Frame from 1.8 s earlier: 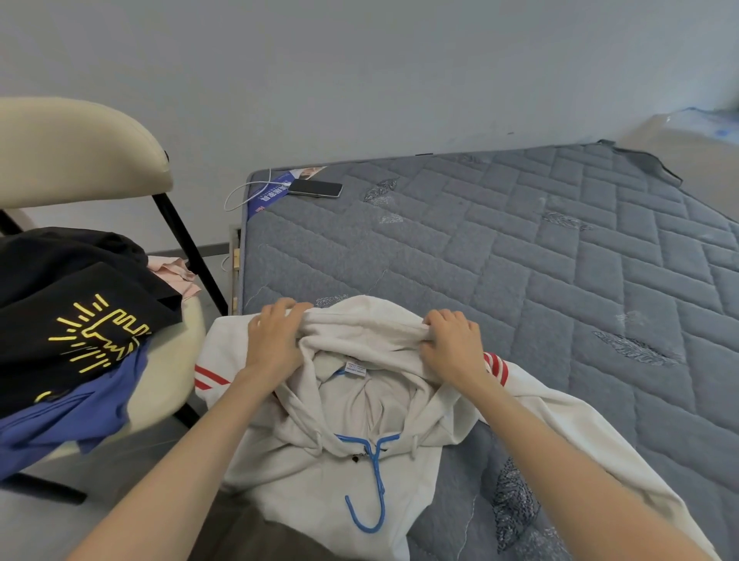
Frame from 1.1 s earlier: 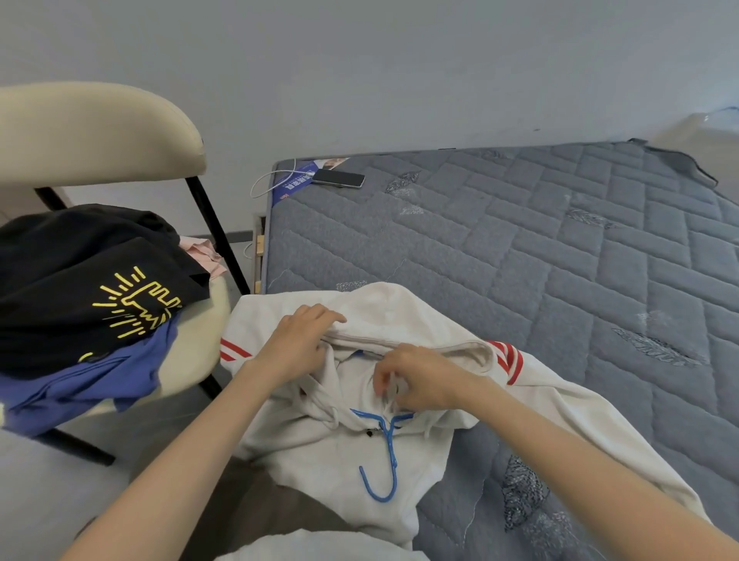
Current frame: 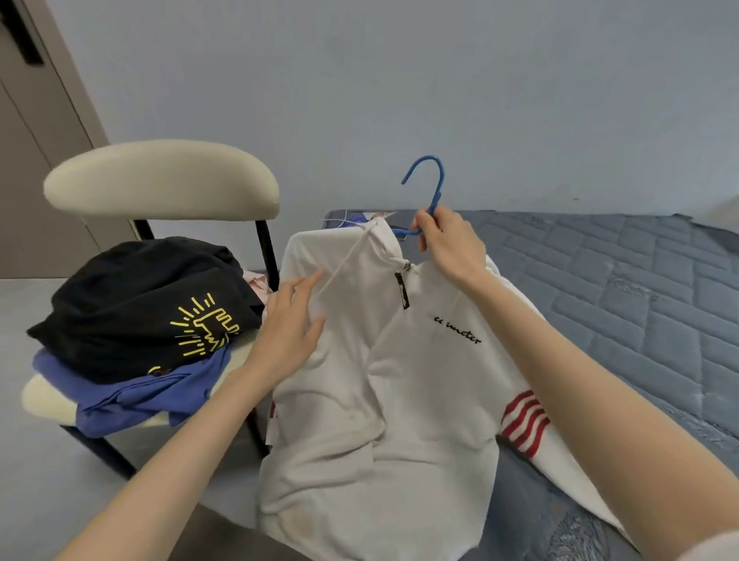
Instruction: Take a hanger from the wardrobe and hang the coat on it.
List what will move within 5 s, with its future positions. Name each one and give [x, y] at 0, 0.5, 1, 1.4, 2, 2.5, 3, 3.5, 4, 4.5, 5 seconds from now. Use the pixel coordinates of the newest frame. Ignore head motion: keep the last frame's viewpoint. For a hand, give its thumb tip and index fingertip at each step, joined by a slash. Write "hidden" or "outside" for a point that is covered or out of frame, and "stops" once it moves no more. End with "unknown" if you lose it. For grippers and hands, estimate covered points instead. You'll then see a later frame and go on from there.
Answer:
white hooded jacket with red stripes: [387, 393] [309, 281] [218, 99] outside hidden hidden hidden hidden hidden hidden hidden
dark blue hanger: [423, 227] [329, 126] outside hidden hidden hidden hidden hidden hidden hidden hidden
left hand: [322, 312]/[318, 267] [284, 158]/[297, 133] outside outside unknown
right hand: [423, 215]/[414, 232] [326, 110]/[321, 128] outside unknown

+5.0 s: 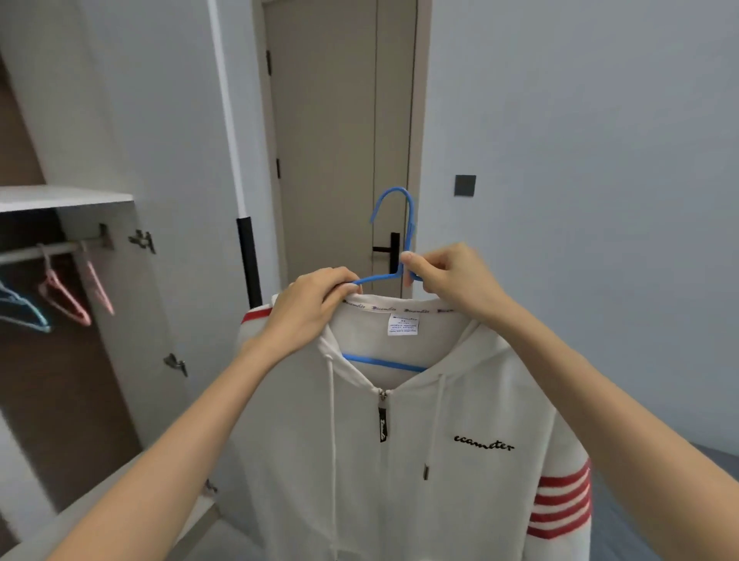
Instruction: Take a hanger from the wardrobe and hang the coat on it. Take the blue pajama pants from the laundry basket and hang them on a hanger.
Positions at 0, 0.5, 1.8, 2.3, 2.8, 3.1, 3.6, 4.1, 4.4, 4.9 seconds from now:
white hooded jacket with red stripes: [398, 445] [218, 465] outside outside outside outside outside outside stops
dark blue hanger: [400, 272] [173, 312] outside outside outside outside outside outside stops
left hand: [352, 282]/[360, 290] [104, 325]/[119, 312] outside outside outside outside outside outside outside outside
right hand: [398, 251]/[406, 289] [166, 305]/[161, 328] outside outside outside outside outside outside outside outside

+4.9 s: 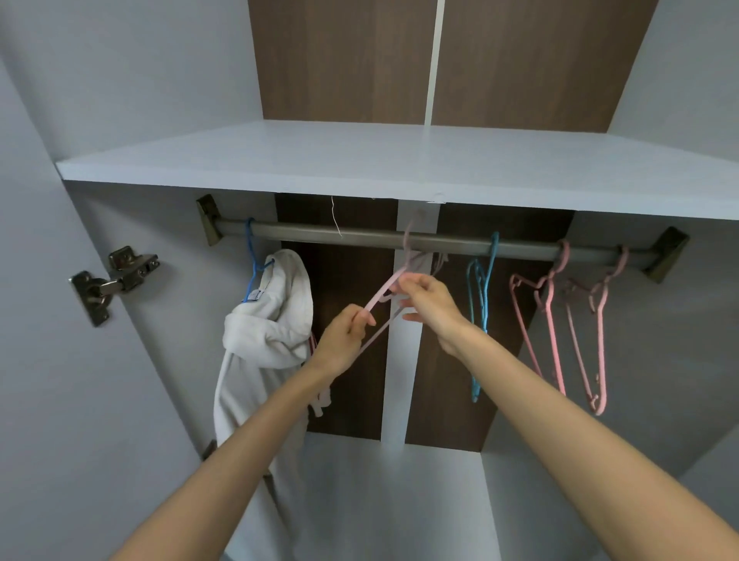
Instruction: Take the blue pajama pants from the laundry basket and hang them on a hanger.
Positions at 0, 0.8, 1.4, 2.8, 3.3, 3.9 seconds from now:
pale pink hanger: [398, 287] [385, 405] outside hidden outside outside
left hand: [365, 308]/[371, 321] [320, 479]/[328, 466] outside unknown
right hand: [401, 281]/[396, 279] [367, 421]/[367, 426] outside unknown

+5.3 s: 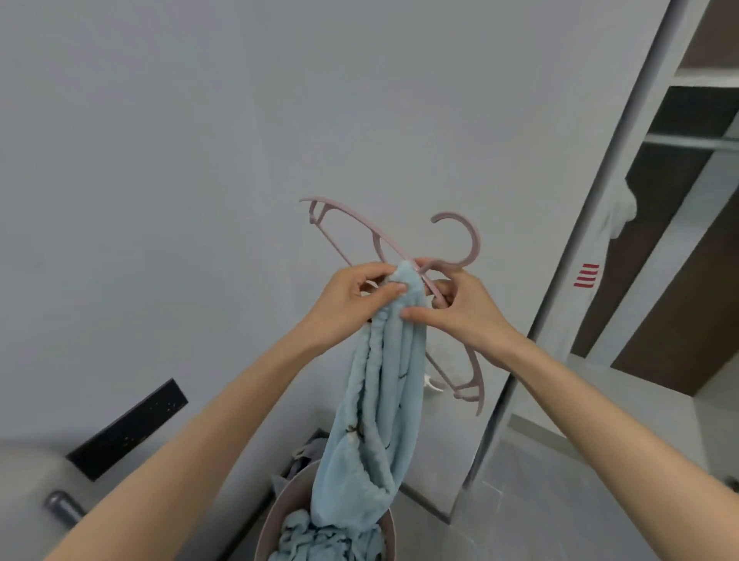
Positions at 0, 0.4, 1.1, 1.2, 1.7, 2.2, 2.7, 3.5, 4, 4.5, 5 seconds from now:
pale pink hanger: [404, 266] [589, 198] outside outside hidden hidden outside outside outside outside outside
light blue pajama pants: [372, 416] [572, 472] outside outside outside outside outside outside outside outside outside
left hand: [401, 284]/[409, 285] [591, 255]/[587, 226] outside outside outside outside outside outside outside outside outside
right hand: [398, 311]/[408, 270] [591, 252]/[600, 218] outside outside unknown

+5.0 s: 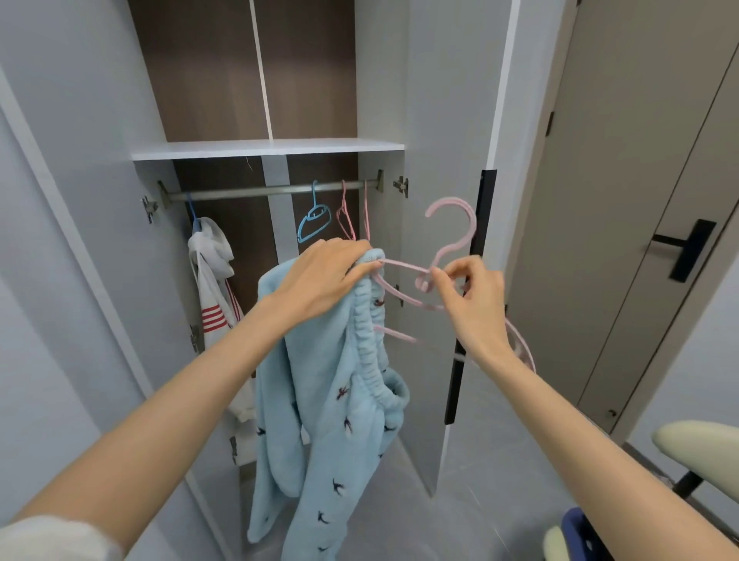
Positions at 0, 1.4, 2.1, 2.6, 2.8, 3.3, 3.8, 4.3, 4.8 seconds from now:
pale pink hanger: [416, 289] [362, 324] [365, 315] [357, 291] [361, 297] [347, 324] [367, 324] [375, 335] [388, 332]
light blue pajama pants: [329, 393] [348, 433] [356, 417] [347, 427] [348, 434] [334, 432] [356, 450] [371, 445] [387, 446]
left hand: [380, 260]/[367, 270] [316, 320]/[325, 311] [310, 314]/[324, 301] [302, 296]/[309, 284] [307, 301]/[315, 287] [300, 324]/[311, 314] [318, 314]/[330, 313] [281, 304]/[298, 312] [322, 313]/[334, 319]
right hand: [436, 269]/[442, 282] [428, 344]/[425, 339] [470, 314]/[470, 315] [443, 320]/[446, 320] [437, 314]/[444, 319] [466, 305]/[473, 315] [401, 339]/[411, 328] [409, 342]/[421, 342] [423, 340]/[437, 344]

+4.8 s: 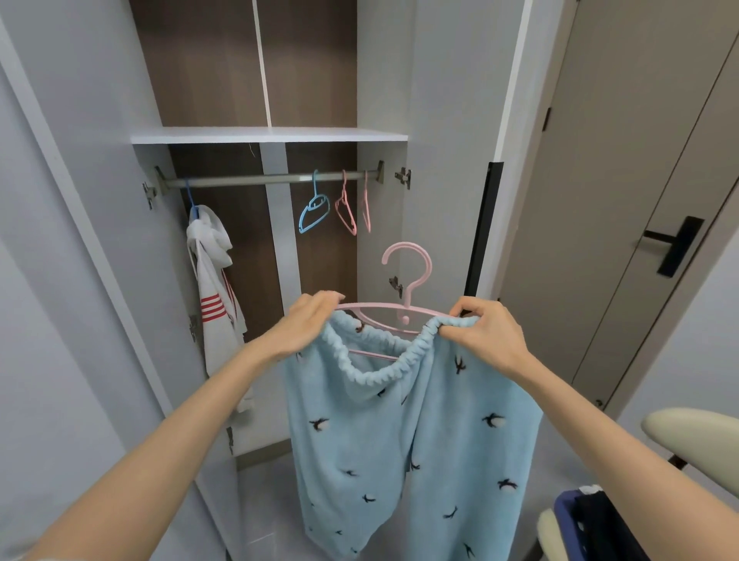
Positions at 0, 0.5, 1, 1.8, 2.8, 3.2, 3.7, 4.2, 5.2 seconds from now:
pale pink hanger: [404, 318] [394, 304] [388, 294] [392, 306] [355, 279] [314, 233] [281, 215] [245, 195] [235, 204]
light blue pajama pants: [404, 428] [394, 424] [377, 417] [381, 434] [360, 407] [328, 346] [300, 286] [259, 274] [247, 266]
left hand: [338, 299]/[347, 305] [322, 299]/[325, 311] [311, 292]/[319, 301] [318, 299]/[324, 311] [283, 288]/[280, 262] [276, 258]/[274, 239] [266, 217]/[266, 216] [253, 209]/[253, 218] [245, 218]/[245, 222]
right hand: [440, 326]/[454, 330] [471, 323]/[471, 322] [495, 320]/[485, 308] [437, 313]/[433, 312] [365, 268]/[388, 287] [330, 227]/[322, 235] [276, 216]/[272, 221] [244, 196]/[239, 198] [235, 207]/[228, 207]

